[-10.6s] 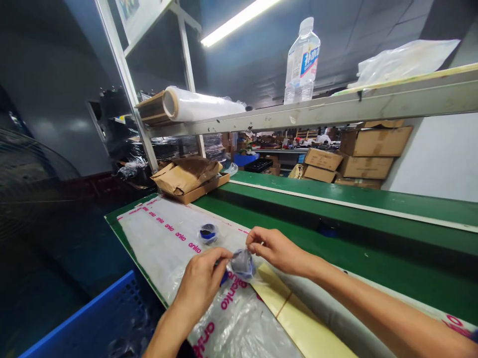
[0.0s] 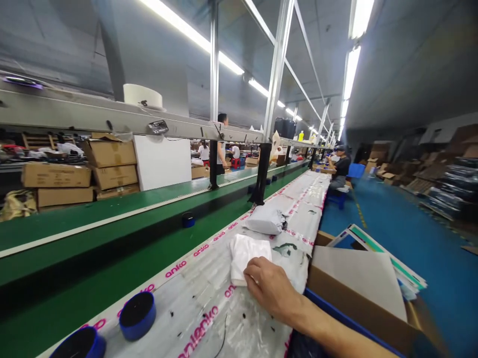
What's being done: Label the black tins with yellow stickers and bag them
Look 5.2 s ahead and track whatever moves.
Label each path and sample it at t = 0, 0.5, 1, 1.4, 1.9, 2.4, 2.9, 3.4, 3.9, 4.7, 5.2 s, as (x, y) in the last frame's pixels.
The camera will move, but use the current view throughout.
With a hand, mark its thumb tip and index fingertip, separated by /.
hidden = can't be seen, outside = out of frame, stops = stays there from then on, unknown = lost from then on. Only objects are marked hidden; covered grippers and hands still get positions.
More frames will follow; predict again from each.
clear plastic bag: hidden hidden hidden hidden (257, 256) (284, 210) (224, 246) (188, 249) (168, 206) (160, 228) (161, 230)
black tin with blue rim: (188, 220) (188, 220) (188, 220) (188, 220) (188, 220) (188, 220) (188, 220) (188, 220) (188, 220) (149, 222) (149, 223)
right hand: (250, 275)/(245, 280) (250, 262)/(253, 267) (253, 259)/(258, 263) (259, 252)/(258, 250) (262, 245)/(261, 242) (294, 211)/(294, 207) (229, 250)/(228, 244) (201, 237)/(201, 241) (175, 207)/(177, 210) (177, 235)/(176, 237) (171, 244)/(173, 242)

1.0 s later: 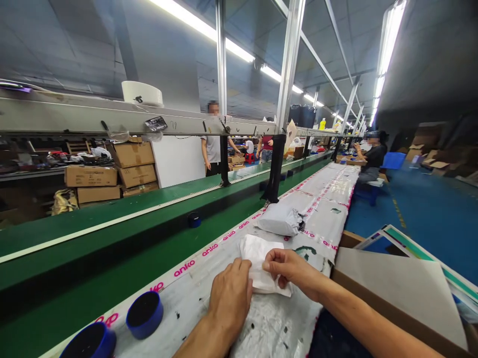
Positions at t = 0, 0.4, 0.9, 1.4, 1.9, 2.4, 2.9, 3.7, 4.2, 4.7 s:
clear plastic bag: hidden hidden (267, 261) (298, 211) (226, 251) (193, 250) (177, 203) (171, 225) (172, 227) (167, 232)
black tin with blue rim: (194, 221) (194, 221) (194, 221) (194, 221) (194, 221) (194, 221) (194, 221) (153, 223) (154, 223) (140, 226)
left hand: (246, 280)/(252, 273) (253, 286)/(257, 283) (272, 296)/(262, 281) (278, 293)/(265, 264) (238, 261)/(230, 256) (172, 258)/(178, 254) (176, 207)/(173, 208) (169, 236)/(168, 233) (167, 238)/(165, 237) (162, 231)/(159, 235)
right hand: (261, 264)/(268, 268) (268, 257)/(269, 253) (273, 249)/(272, 245) (311, 213)/(311, 207) (230, 258)/(231, 249) (205, 238)/(206, 242) (184, 205)/(187, 207) (186, 232)/(186, 234) (181, 240)/(184, 239) (172, 227)/(178, 228)

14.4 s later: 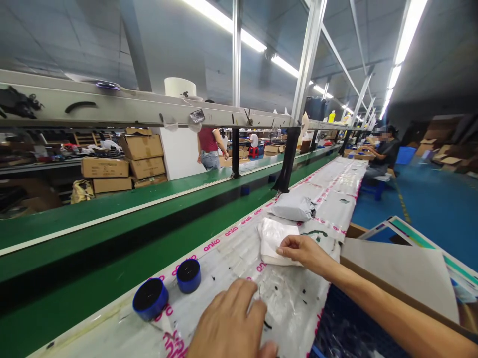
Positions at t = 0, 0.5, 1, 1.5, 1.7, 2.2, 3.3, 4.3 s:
clear plastic bag: hidden hidden hidden hidden hidden (284, 235) (195, 276) hidden
right hand: (277, 249)/(283, 254) (282, 244)/(282, 253) (286, 263)/(286, 256) (282, 250)/(281, 256) (282, 250)/(279, 256) (290, 229)/(288, 239) (177, 268)/(194, 257) unknown

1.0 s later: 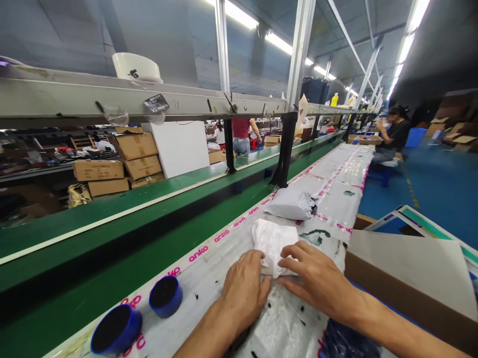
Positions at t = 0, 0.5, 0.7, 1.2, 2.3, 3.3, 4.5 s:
clear plastic bag: hidden hidden hidden (277, 244) (130, 342) hidden hidden
left hand: (266, 277)/(266, 258) (262, 271)/(262, 257) (264, 270)/(266, 260) (262, 266)/(268, 266) (114, 343)/(114, 347) unknown
right hand: (281, 276)/(281, 268) (275, 262)/(275, 268) (275, 261)/(273, 268) (283, 238)/(283, 248) (79, 353)/(137, 307) unknown

